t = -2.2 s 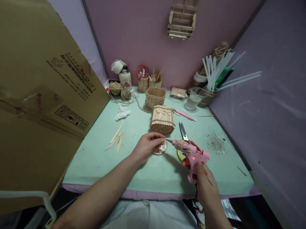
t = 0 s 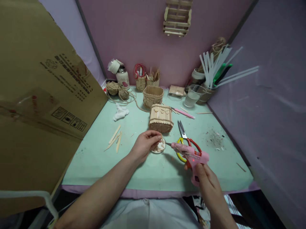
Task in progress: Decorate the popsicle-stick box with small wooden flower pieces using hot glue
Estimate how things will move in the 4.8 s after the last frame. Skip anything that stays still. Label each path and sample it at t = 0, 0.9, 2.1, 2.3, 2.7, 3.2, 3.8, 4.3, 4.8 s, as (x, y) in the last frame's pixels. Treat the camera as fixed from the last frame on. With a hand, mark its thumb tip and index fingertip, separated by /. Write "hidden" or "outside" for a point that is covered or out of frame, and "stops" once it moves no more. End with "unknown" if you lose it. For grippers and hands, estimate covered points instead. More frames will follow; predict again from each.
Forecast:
pink hot glue gun: (193, 158) (212, 153) stops
right hand: (197, 162)/(188, 166) (175, 157)/(173, 157) (162, 136)/(160, 136) (162, 136)/(160, 136) (162, 136)/(160, 135) (162, 136)/(161, 136) (162, 137)/(161, 137) (163, 136)/(163, 138) (163, 136)/(164, 139)

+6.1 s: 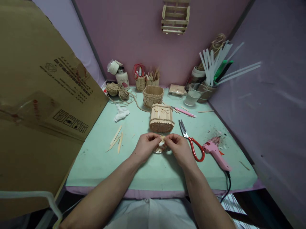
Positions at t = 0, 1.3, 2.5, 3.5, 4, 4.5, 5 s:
pink hot glue gun: (214, 151) (214, 151) (214, 151) (214, 151) (216, 147) (213, 149) (198, 155)
small wooden petal piece: (163, 138) (163, 138) (165, 147) (167, 148) (162, 136) (160, 133) (160, 134)
left hand: (163, 139)/(162, 140) (163, 139)/(163, 141) (167, 147)/(163, 150) (167, 148)/(168, 149) (162, 135)/(160, 137) (160, 132)/(158, 133) (160, 133)/(158, 135)
right hand: (164, 138)/(165, 142) (164, 139)/(165, 142) (167, 142)/(166, 145) (171, 146)/(171, 150) (206, 144)/(210, 140) (212, 149)/(217, 148) (199, 161)/(186, 159)

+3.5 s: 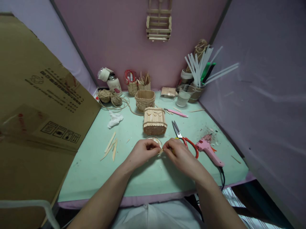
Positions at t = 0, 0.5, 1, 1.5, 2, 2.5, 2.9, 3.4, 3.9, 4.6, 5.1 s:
pink hot glue gun: (207, 149) (207, 145) (206, 146) (190, 155) (179, 155) (179, 156) (178, 155) (177, 154) (209, 146) stops
small wooden petal piece: (161, 151) (155, 139) (153, 136) (154, 137) (154, 138) (154, 138) (154, 138) (154, 138) (156, 136) (170, 137) (175, 123)
left hand: (160, 150)/(162, 152) (155, 138)/(154, 140) (153, 135)/(151, 137) (153, 136)/(151, 138) (153, 137)/(152, 139) (153, 137)/(152, 139) (153, 137)/(152, 140) (153, 137)/(152, 140) (155, 134)/(154, 136) (169, 135)/(168, 137) (156, 120)/(144, 107)
right hand: (165, 148)/(165, 152) (198, 142)/(201, 139) (205, 147)/(210, 146) (191, 161)/(180, 159) (180, 161)/(171, 155) (179, 161)/(171, 159) (179, 161)/(171, 159) (175, 161)/(169, 158) (208, 148)/(213, 147) (174, 136)/(174, 139) (179, 124)/(179, 127)

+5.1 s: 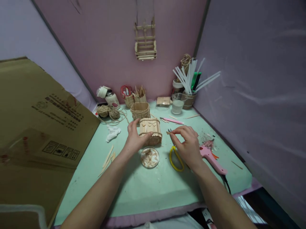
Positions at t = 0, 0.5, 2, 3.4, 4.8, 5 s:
small wooden petal piece: (168, 133) (158, 127) (153, 126) (152, 126) (152, 125) (154, 127)
left hand: (150, 131)/(139, 119) (143, 128)/(137, 124) (142, 128)/(138, 125) stops
right hand: (171, 133)/(171, 136) (160, 127)/(160, 128) (155, 126)/(154, 128) (155, 127)/(153, 128) (161, 127)/(153, 122) (160, 130)/(158, 126)

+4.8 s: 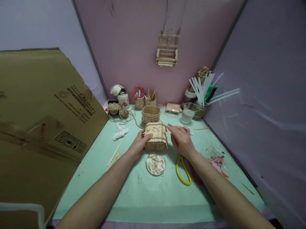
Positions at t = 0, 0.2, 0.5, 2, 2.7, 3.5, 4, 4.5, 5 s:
popsicle-stick box with petal decorations: (156, 136) (157, 137) (160, 132) (160, 133) (161, 134) (159, 131) (157, 131) (156, 131) (155, 129)
small wooden petal piece: (164, 130) (166, 133) (170, 132) (171, 137) (171, 137) hidden hidden hidden hidden
left hand: (152, 132)/(148, 129) (153, 134)/(149, 129) (157, 136)/(150, 124) (158, 141)/(152, 122) (159, 141)/(151, 122) (161, 140)/(148, 123) (162, 140)/(144, 122) (161, 138)/(143, 123) (160, 138)/(142, 121)
right hand: (172, 134)/(166, 127) (171, 137)/(169, 132) (170, 139)/(170, 129) (171, 135)/(174, 129) (172, 136)/(174, 130) (176, 134)/(177, 129) (159, 136)/(162, 132) (159, 133)/(161, 135) unknown

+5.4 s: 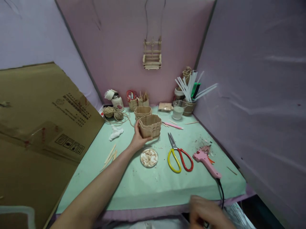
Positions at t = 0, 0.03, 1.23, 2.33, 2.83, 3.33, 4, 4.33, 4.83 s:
popsicle-stick box with petal decorations: (150, 127) (150, 127) (150, 129) (150, 129) (150, 129) (150, 129) (152, 133) stops
left hand: (153, 137)/(139, 119) (153, 138)/(140, 119) (128, 137)/(129, 138) (113, 133)/(113, 132) (115, 133)/(114, 132) (148, 144)/(140, 126) (151, 140)/(146, 129) (149, 138)/(145, 130) (150, 138)/(146, 130)
right hand: (184, 220)/(193, 224) (184, 220)/(193, 224) (122, 207)/(120, 213) (152, 163)/(153, 151) (157, 158)/(156, 163) (166, 150)/(163, 147) (169, 146)/(168, 142) (165, 143)/(165, 137) (163, 143)/(163, 136)

